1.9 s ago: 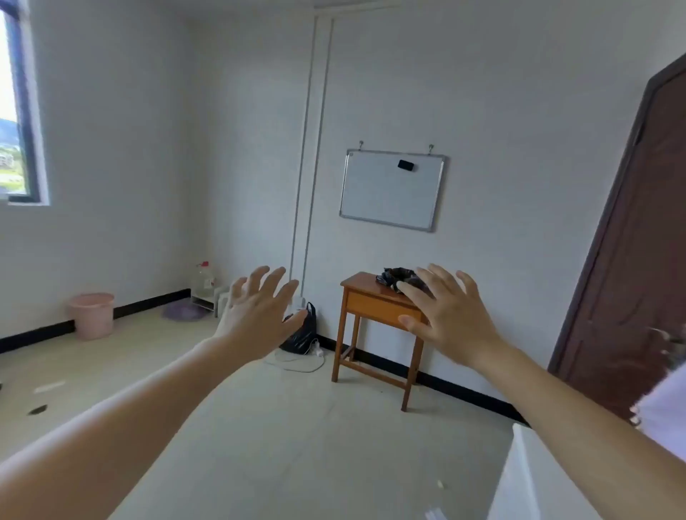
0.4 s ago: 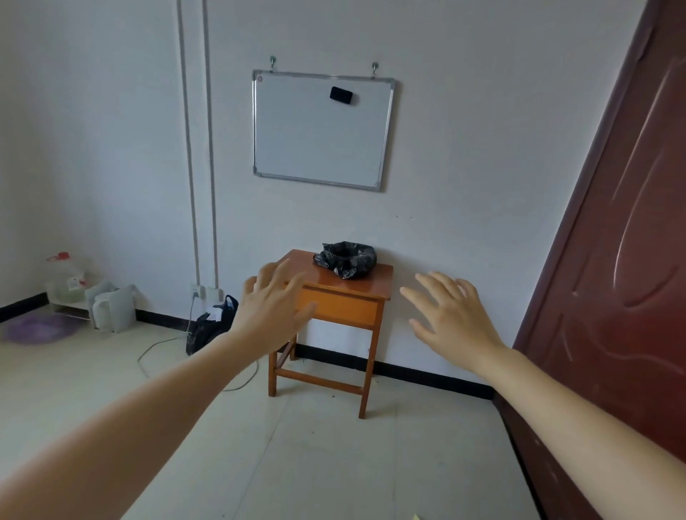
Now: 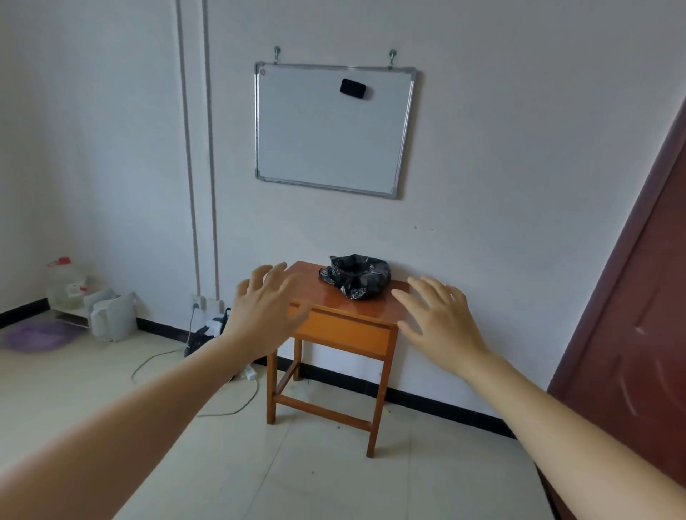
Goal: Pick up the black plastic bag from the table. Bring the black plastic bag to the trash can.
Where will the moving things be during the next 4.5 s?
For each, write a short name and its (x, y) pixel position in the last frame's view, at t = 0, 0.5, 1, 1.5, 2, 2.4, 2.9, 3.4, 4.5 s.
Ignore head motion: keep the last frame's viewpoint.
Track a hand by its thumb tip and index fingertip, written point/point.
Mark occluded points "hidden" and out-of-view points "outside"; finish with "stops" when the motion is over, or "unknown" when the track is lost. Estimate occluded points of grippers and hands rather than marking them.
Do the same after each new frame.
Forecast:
black plastic bag: (356, 276) (356, 276) (356, 276) (356, 276) (357, 275) (358, 283) (340, 276) (294, 289) (119, 311)
left hand: (314, 300)/(303, 270) (312, 259)/(305, 248) (343, 256)/(337, 245) (343, 272)/(338, 265) (354, 274)/(347, 260) (350, 288)/(343, 276) (331, 276)/(324, 270) (282, 291)/(271, 285) (109, 301)/(97, 299)
right hand: (405, 324)/(401, 297) (387, 287)/(385, 268) (406, 275)/(406, 265) (372, 279)/(371, 278) (358, 279)/(356, 264) (376, 293)/(371, 284) (353, 275)/(352, 269) (303, 278)/(295, 277) (141, 293)/(122, 294)

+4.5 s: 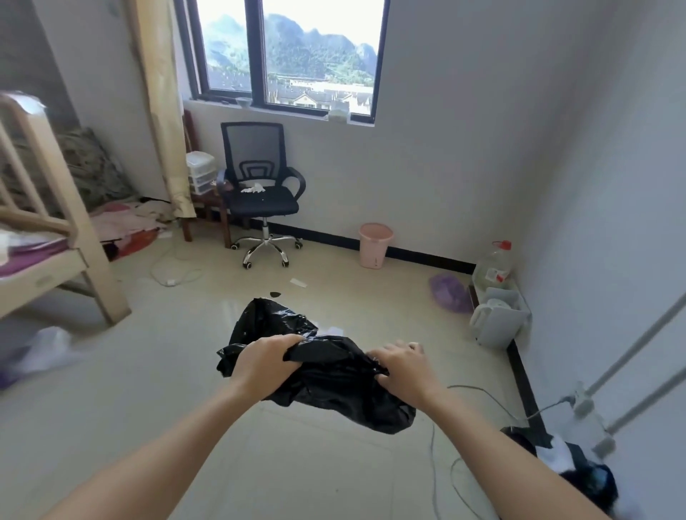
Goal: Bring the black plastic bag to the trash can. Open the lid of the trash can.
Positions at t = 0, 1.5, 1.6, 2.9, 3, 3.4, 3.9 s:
black plastic bag: (322, 368) (341, 190) (345, 184) (376, 195) (375, 197) (373, 233) (372, 257)
left hand: (304, 351)/(309, 335) (329, 185)/(329, 186) (334, 181)/(334, 182) (365, 200)/(364, 202) (365, 202)/(364, 203) (361, 244)/(360, 241) (361, 265)/(360, 259)
right hand: (378, 367)/(364, 346) (363, 186)/(360, 187) (369, 187)/(365, 187) (389, 199)/(385, 201) (388, 201)/(385, 204) (388, 244)/(385, 240) (381, 268)/(379, 265)

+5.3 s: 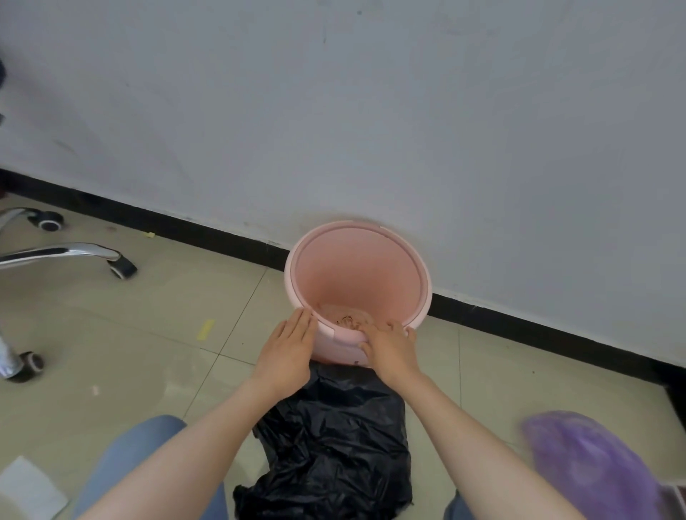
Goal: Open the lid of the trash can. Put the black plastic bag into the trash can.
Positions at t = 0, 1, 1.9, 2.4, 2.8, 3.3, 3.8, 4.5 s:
black plastic bag: (334, 445) (334, 445) (334, 445) (334, 445) (340, 457) (340, 453) (358, 470) (393, 474)
pink ring lid of the trash can: (358, 280) (363, 226) (395, 169) (388, 176) stops
left hand: (303, 349)/(313, 305) (299, 354)/(305, 308) (303, 350)/(309, 306) (309, 359)/(308, 311) (329, 416)/(318, 376) (357, 513)/(347, 469) (377, 418)/(373, 381) (443, 466)/(432, 429)
right hand: (363, 336)/(359, 322) (375, 257)/(374, 231) (424, 203)/(424, 163) (394, 301)/(390, 263) (366, 467)/(364, 442) (407, 516)/(408, 475) (429, 508)/(456, 506) (435, 472)/(457, 457)

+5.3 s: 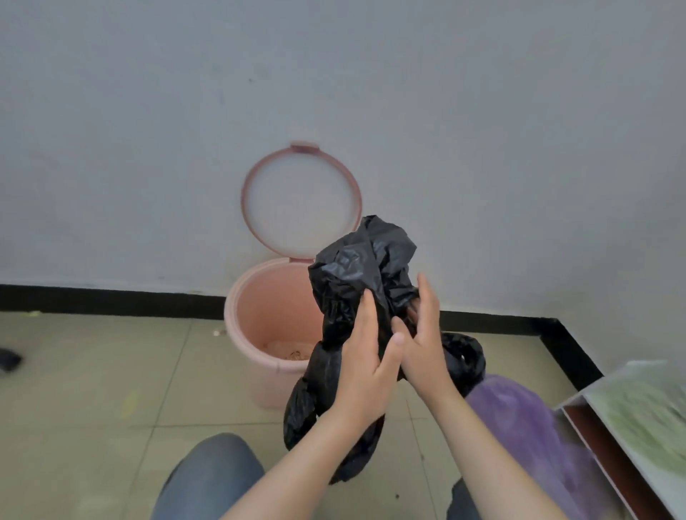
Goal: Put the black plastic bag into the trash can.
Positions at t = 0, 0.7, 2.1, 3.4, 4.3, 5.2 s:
black plastic bag: (354, 327) (286, 346) (338, 289) (321, 294) (307, 280) (324, 293)
left hand: (402, 335)/(372, 286) (300, 343)/(286, 311) (258, 253)/(271, 260) (259, 261)/(220, 258) (299, 319)/(286, 282) (255, 299)/(275, 297)
right hand: (392, 316)/(416, 270) (306, 342)/(310, 314) (342, 279)/(340, 250) (326, 295)/(325, 276) (331, 317)/(332, 299) (359, 336)/(352, 302)

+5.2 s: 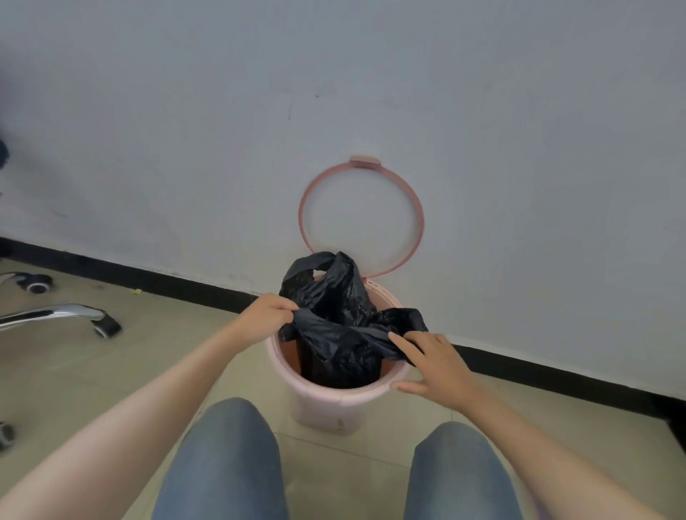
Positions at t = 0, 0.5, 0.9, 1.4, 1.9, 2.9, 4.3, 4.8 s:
black plastic bag: (343, 327) (343, 328) (346, 343) (349, 337) (339, 341) (339, 351) (344, 348) (334, 347)
pink ring lid of the trash can: (361, 220) (361, 220) (361, 220) (361, 220) (361, 220) (361, 220) (361, 220) (352, 277)
pink trash can: (336, 375) (336, 375) (336, 375) (336, 375) (336, 375) (336, 375) (354, 295) (356, 302)
left hand: (288, 315)/(309, 316) (309, 369)/(326, 340) (260, 421)/(276, 400) (370, 399)/(350, 386) (353, 428)/(345, 384) (307, 368)/(275, 351) (278, 358)/(258, 361) (296, 353)/(262, 334)
right hand: (393, 377)/(392, 336) (436, 358)/(414, 354) (433, 424)/(417, 416) (407, 377)/(406, 394) (397, 335)/(401, 335) (373, 362)/(379, 351) (376, 435)/(378, 434) (377, 309)/(391, 287)

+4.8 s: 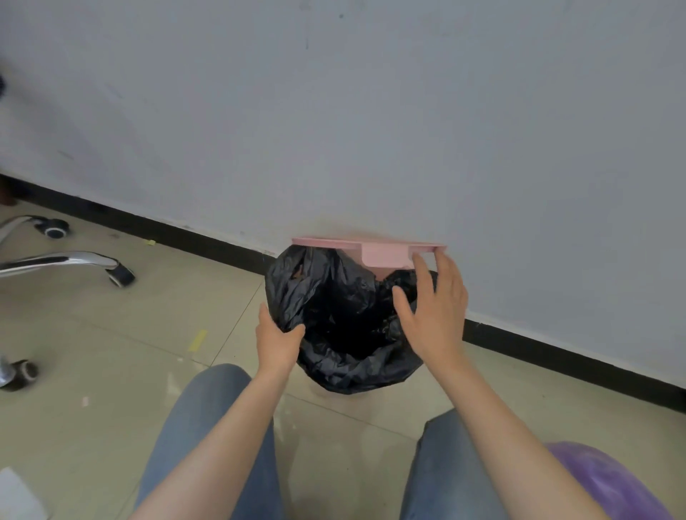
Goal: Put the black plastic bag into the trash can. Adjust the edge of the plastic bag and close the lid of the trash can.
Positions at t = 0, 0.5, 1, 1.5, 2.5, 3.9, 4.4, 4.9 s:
black plastic bag: (345, 319) (356, 336) (354, 358) (346, 372) (343, 381) (343, 371) (342, 363) (350, 368)
pink ring lid of the trash can: (370, 247) (365, 194) (375, 193) (373, 202) stops
pink trash can: (373, 273) (371, 272) (379, 291) (379, 303) (362, 296) (365, 286) hidden hidden
left hand: (304, 323)/(270, 300) (296, 352)/(280, 318) (278, 369)/(281, 331) (294, 274)/(282, 266) (313, 305)/(306, 307) (299, 269)/(299, 277) (312, 270)/(312, 278) (305, 320)/(282, 289)
right hand: (396, 285)/(414, 260) (413, 214)/(413, 177) (415, 257)/(415, 232) (420, 330)/(422, 316) (438, 339)/(429, 333) (423, 305)/(422, 311) (416, 298)/(413, 300) (417, 342)/(428, 316)

